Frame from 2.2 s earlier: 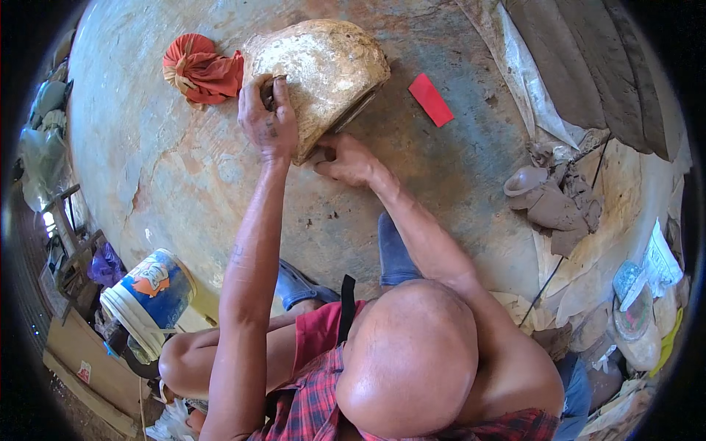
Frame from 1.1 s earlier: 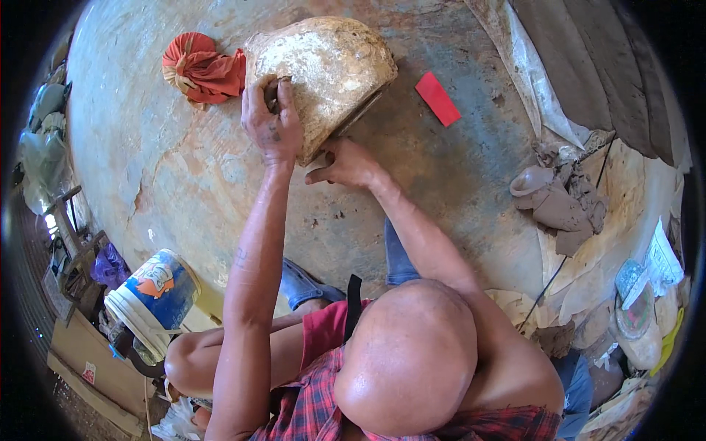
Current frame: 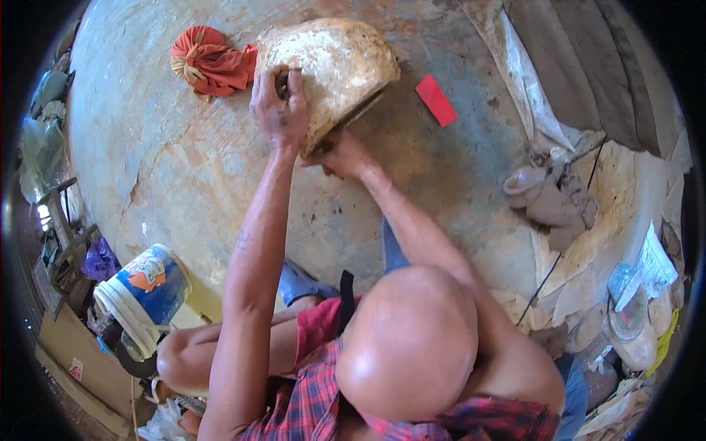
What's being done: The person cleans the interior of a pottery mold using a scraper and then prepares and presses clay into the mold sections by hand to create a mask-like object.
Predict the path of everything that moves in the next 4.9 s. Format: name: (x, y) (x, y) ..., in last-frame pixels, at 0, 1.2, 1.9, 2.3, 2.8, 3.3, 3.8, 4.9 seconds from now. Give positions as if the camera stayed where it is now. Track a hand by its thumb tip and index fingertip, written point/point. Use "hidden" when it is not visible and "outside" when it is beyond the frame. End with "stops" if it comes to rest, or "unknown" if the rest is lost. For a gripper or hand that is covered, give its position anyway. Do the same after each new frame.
small wad of clay scraps: (282, 85) (414, 149) (407, 182) (455, 107) (413, 37) (374, 18) (373, 21) (369, 21)
left hand: (295, 74)/(286, 71) (382, 150)/(381, 128) (408, 185)/(398, 195) (382, 132)/(386, 133) (362, 118)/(359, 108) (384, 104)/(374, 89) (401, 112)/(380, 88) (400, 105)/(405, 103)
right hand: (301, 164)/(309, 153) (406, 169)/(414, 138) (409, 197)/(400, 170) (442, 113)/(451, 95) (395, 40)/(405, 27) (353, 21)/(365, 8) (357, 19)/(367, 12) (356, 21)/(367, 13)

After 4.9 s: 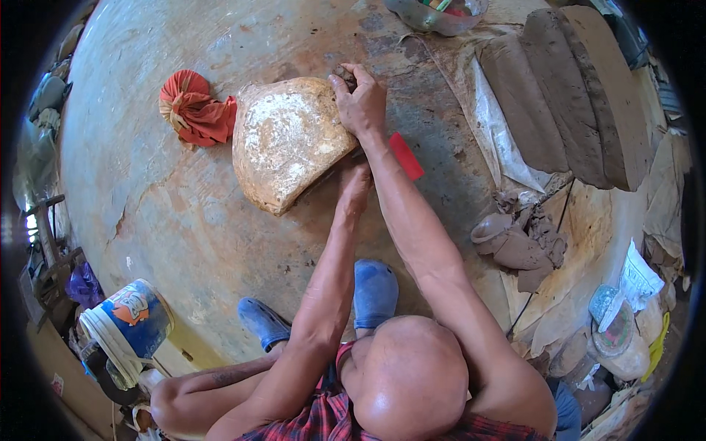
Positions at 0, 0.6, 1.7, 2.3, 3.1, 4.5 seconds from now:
piece of brown clay: hidden hidden hidden hidden (438, 234) (366, 237)
left hand: (371, 161)/(377, 158) (355, 156)/(363, 155) (483, 285)/(502, 229) (528, 277)/(534, 218) (403, 187)/(454, 190) (329, 200)/(377, 210)
right hand: (331, 77)/(342, 68) (319, 76)/(331, 68) (539, 227)/(551, 244) (540, 231)/(546, 237) (434, 238)/(461, 213) (536, 209)/(551, 203)

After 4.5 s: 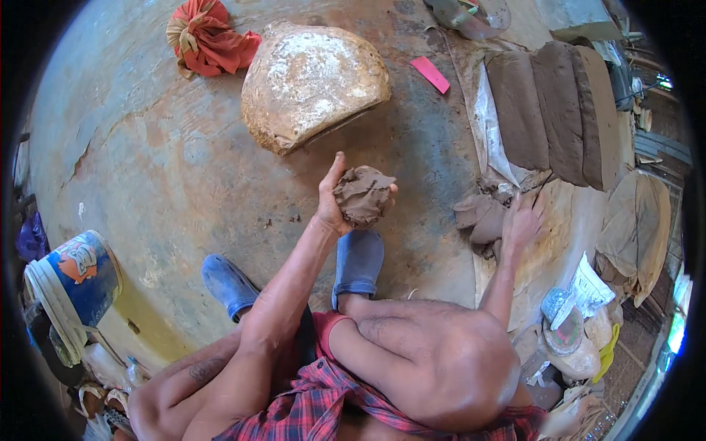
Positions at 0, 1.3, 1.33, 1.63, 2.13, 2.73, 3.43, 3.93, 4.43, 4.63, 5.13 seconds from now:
piece of brown clay: (363, 195) (389, 203) (406, 209) (404, 197) hidden hidden hidden hidden hidden (388, 198) (421, 162)
left hand: (331, 153)/(379, 169) (353, 143)/(408, 149) (366, 144)/(417, 148) (365, 129)/(391, 109) (266, 71)/(231, 45) (290, 72)/(254, 47) (279, 75)/(241, 51) (274, 74)/(239, 48) (278, 71)/(244, 49) (277, 70)/(244, 48) (281, 73)/(251, 52)
right hand: (514, 196)/(526, 194) (474, 204)/(484, 187) (458, 205)/(465, 181) (404, 194)/(407, 178) (374, 189)/(409, 157) (401, 142)/(444, 123) (383, 160)/(420, 132) (367, 176)/(402, 148) (401, 150)/(438, 133) (382, 212)/(403, 188) (434, 166)/(453, 174)

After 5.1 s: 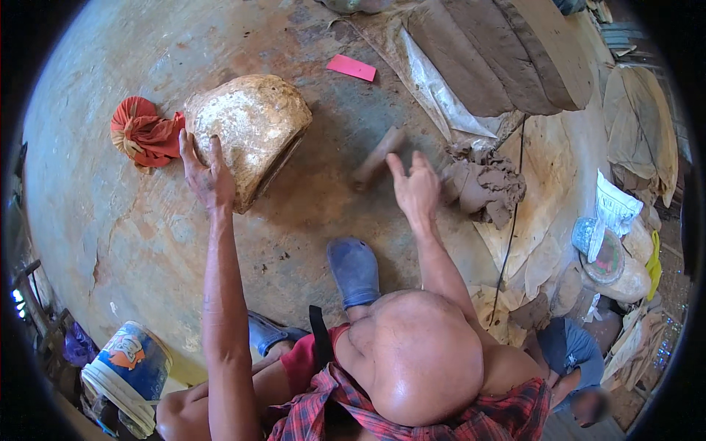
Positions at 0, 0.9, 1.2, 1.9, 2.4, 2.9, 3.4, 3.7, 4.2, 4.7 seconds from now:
piece of brown clay: (378, 157) (366, 166) stops
right hand: (394, 155)/(421, 152) (332, 136)/(356, 87) (339, 127)/(361, 80) unknown

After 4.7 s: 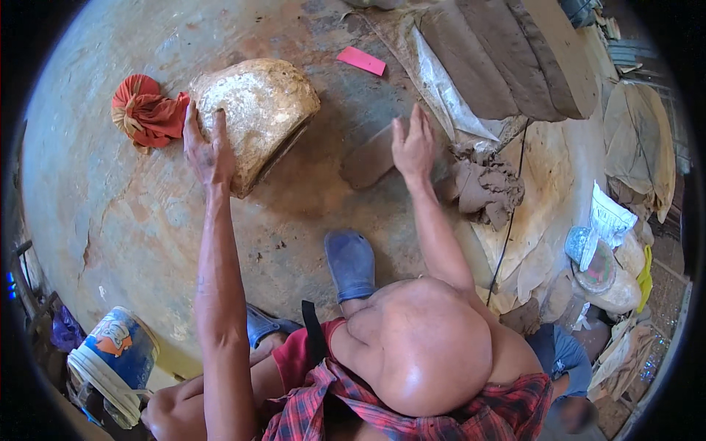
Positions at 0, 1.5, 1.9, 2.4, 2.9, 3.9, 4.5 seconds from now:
piece of brown clay: (375, 155) (303, 232) (277, 194) (265, 176) (260, 177) (251, 181) (250, 181)
left hand: (225, 110)/(196, 100) (284, 187)/(340, 173) (269, 203)/(277, 188) (265, 191)/(251, 191) (258, 187)/(243, 189) (254, 183)/(233, 154) (255, 178)/(236, 147)
right hand: (392, 124)/(419, 106) (359, 171)/(369, 139) (326, 168)/(325, 150) (312, 147)/(315, 130) (311, 141)/(316, 124) (310, 135)/(288, 99) (309, 137)/(274, 112)

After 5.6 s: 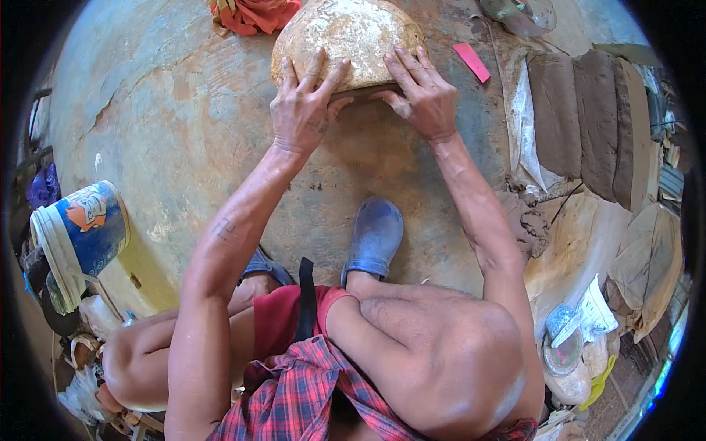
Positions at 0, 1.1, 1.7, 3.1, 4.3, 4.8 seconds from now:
left hand: (351, 103)/(349, 62) (319, 120)/(309, 61) (319, 117)/(302, 67) (331, 115)/(332, 62) (338, 103)/(370, 58) (327, 99)/(361, 59)
right hand: (379, 97)/(385, 55) (382, 108)/(427, 57) (388, 101)/(424, 60) (400, 84)/(381, 53) (382, 83)/(369, 56) (368, 87)/(358, 59)

